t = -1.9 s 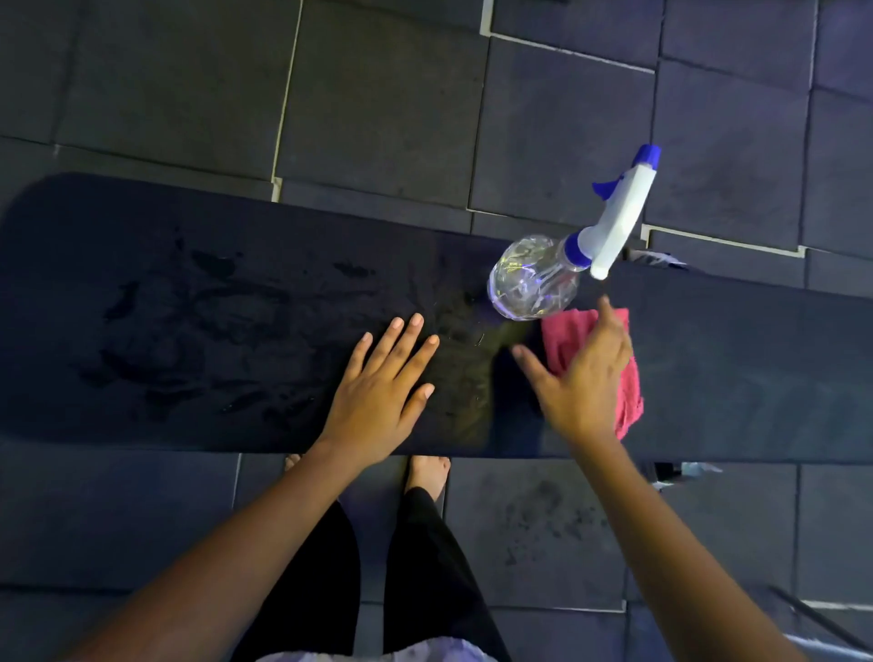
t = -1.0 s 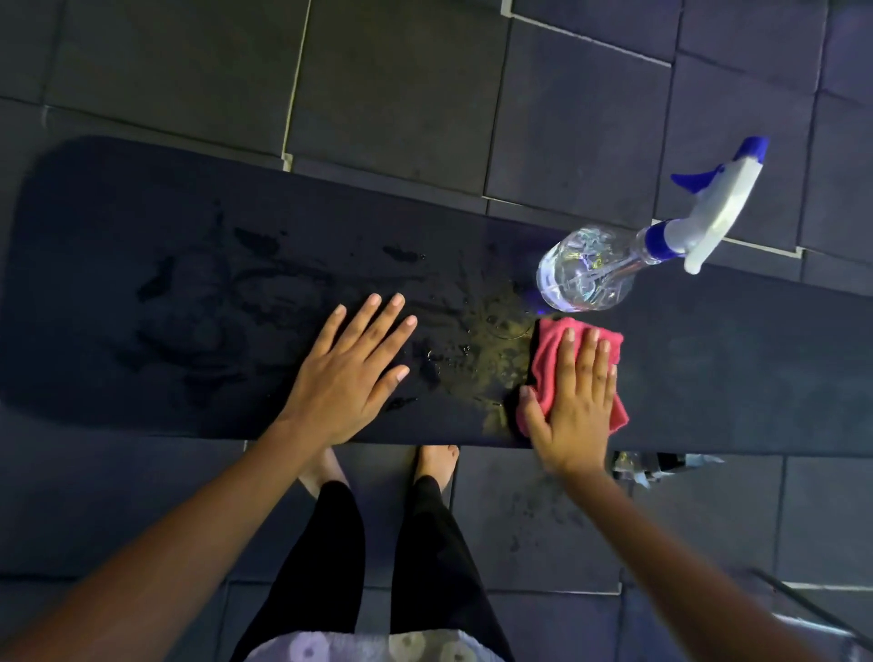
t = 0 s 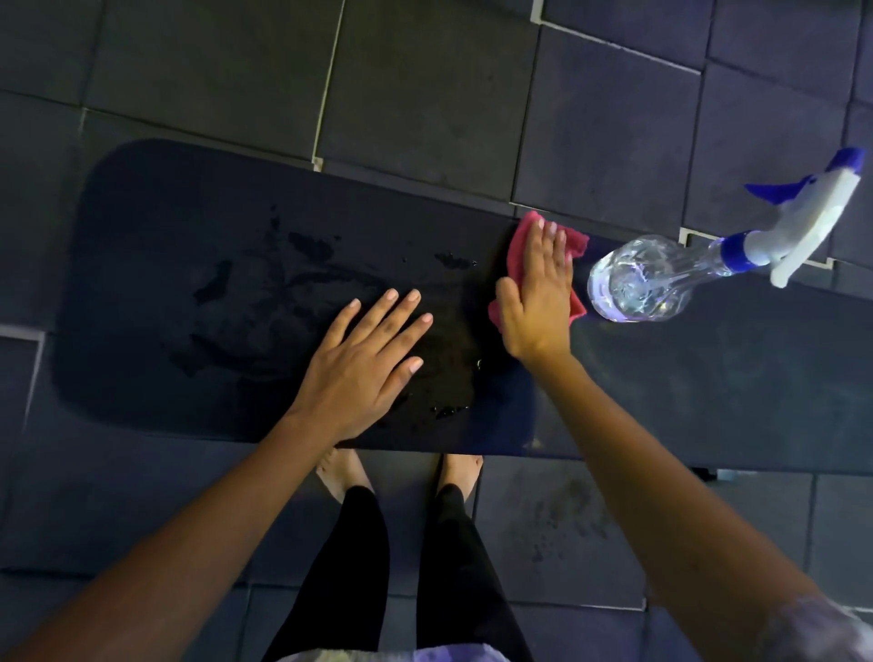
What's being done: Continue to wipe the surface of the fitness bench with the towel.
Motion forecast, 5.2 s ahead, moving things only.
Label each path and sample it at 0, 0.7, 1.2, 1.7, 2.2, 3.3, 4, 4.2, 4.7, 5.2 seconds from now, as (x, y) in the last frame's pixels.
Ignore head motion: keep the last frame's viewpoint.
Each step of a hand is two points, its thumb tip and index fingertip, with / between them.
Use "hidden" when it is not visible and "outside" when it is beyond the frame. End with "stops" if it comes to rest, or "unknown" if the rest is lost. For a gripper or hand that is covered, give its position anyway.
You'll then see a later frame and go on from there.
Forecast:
pink towel: (536, 266) (456, 253) (311, 231) (438, 249) (315, 223) (107, 188) (128, 389) (214, 262) (252, 417) (192, 365)
left hand: (412, 356)/(422, 312) (296, 320)/(294, 273) (202, 316)/(193, 276) (217, 321)/(197, 276) (213, 319)/(196, 273) outside/(12, 284) (15, 346)/(56, 305) (53, 355)/(77, 308) (139, 363)/(165, 316) (68, 357)/(107, 317)
right hand: (508, 279)/(541, 225) (419, 272)/(474, 216) (336, 237)/(314, 175) (406, 279)/(441, 217) (349, 239)/(329, 167) (141, 230)/(105, 184) (200, 412)/(133, 377) (257, 295)/(213, 242) (275, 448)/(220, 444) (214, 411)/(170, 404)

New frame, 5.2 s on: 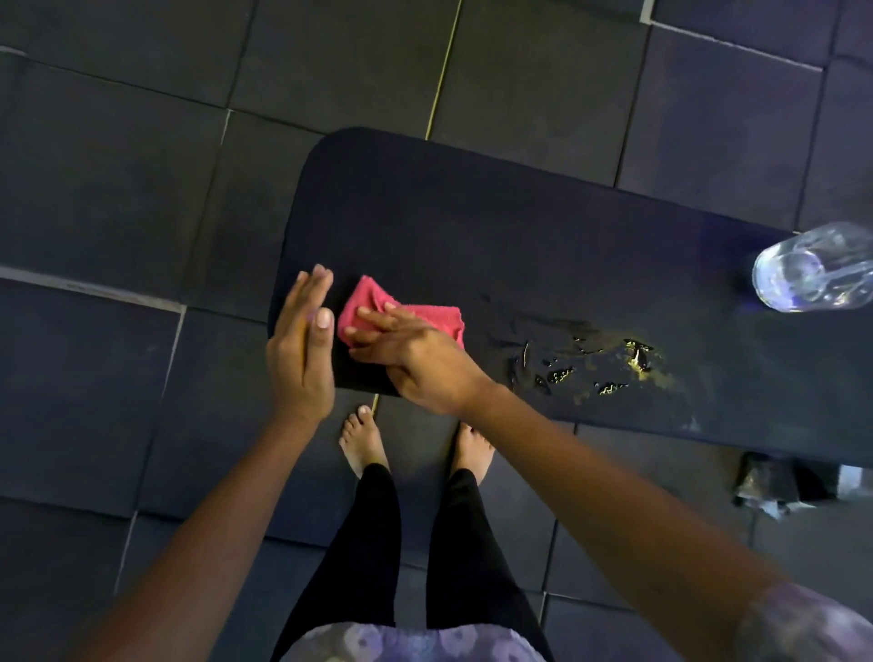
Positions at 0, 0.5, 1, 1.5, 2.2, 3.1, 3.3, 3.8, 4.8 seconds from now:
pink towel: (400, 321) (529, 353) (513, 327) (697, 391) (571, 371) (457, 344) (503, 250) (391, 372) (353, 265)
left hand: (321, 303)/(326, 275) (422, 335)/(423, 298) (455, 353)/(431, 298) (523, 355)/(505, 301) (504, 337)/(494, 297) (378, 309)/(369, 273) (356, 321)/(343, 278) (294, 297)/(316, 272) (237, 303)/(268, 278)
right hand: (400, 367)/(359, 359) (542, 369)/(515, 317) (474, 350)/(491, 293) (706, 404)/(715, 346) (557, 381)/(554, 330) (472, 353)/(456, 310) (509, 256)/(508, 209) (377, 394)/(358, 348) (371, 269)/(351, 221)

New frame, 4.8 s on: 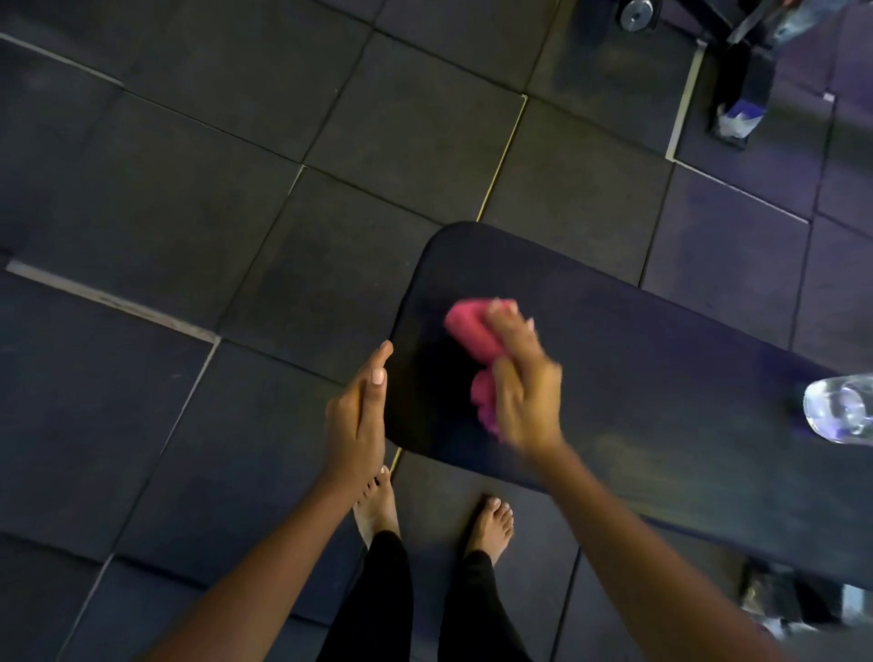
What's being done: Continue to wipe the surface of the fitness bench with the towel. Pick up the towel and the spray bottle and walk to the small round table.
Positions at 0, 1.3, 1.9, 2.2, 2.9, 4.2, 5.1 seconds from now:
pink towel: (482, 349) (660, 444) (726, 473) (718, 484) (752, 477) (780, 473) (797, 426)
clear spray bottle: (843, 410) (843, 410) (843, 410) (843, 410) (843, 410) (866, 395) outside
left hand: (377, 371)/(389, 346) (597, 475)/(565, 413) (633, 498)/(610, 443) (632, 494)/(616, 442) (630, 493)/(618, 443) (772, 452)/(753, 439) (822, 441)/(835, 419)
right hand: (500, 356)/(485, 310) (646, 457)/(636, 405) (742, 502)/(731, 442) (696, 502)/(692, 445) (725, 488)/(726, 434) outside outside

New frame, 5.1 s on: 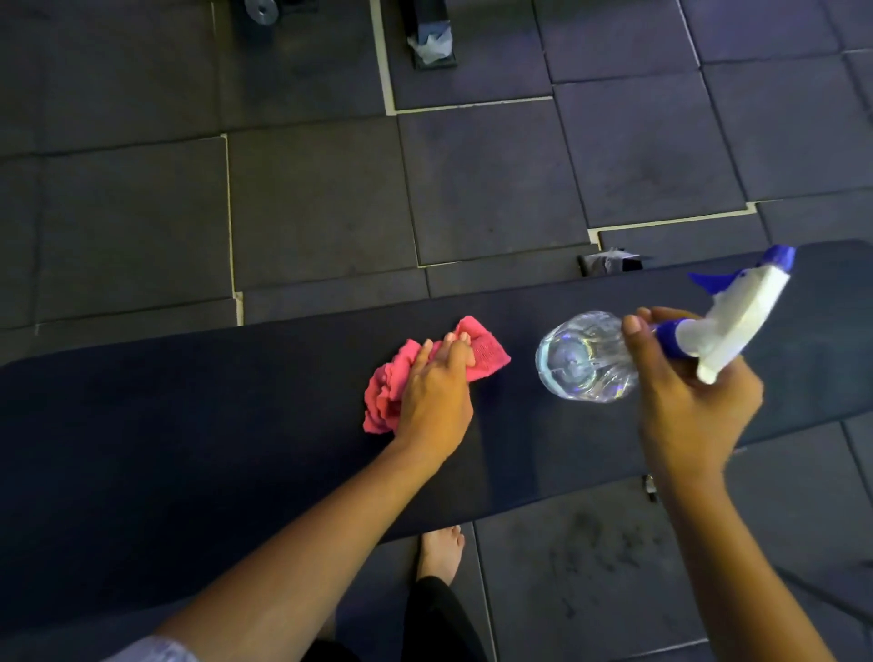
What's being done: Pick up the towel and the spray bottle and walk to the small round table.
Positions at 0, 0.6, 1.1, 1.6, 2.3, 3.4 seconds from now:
pink towel: (423, 375) (435, 409) outside hidden hidden outside
clear spray bottle: (634, 347) (611, 426) outside hidden hidden hidden
left hand: (450, 377)/(459, 346) (434, 407)/(409, 388) outside unknown
right hand: (640, 318)/(652, 312) (623, 408)/(632, 404) unknown

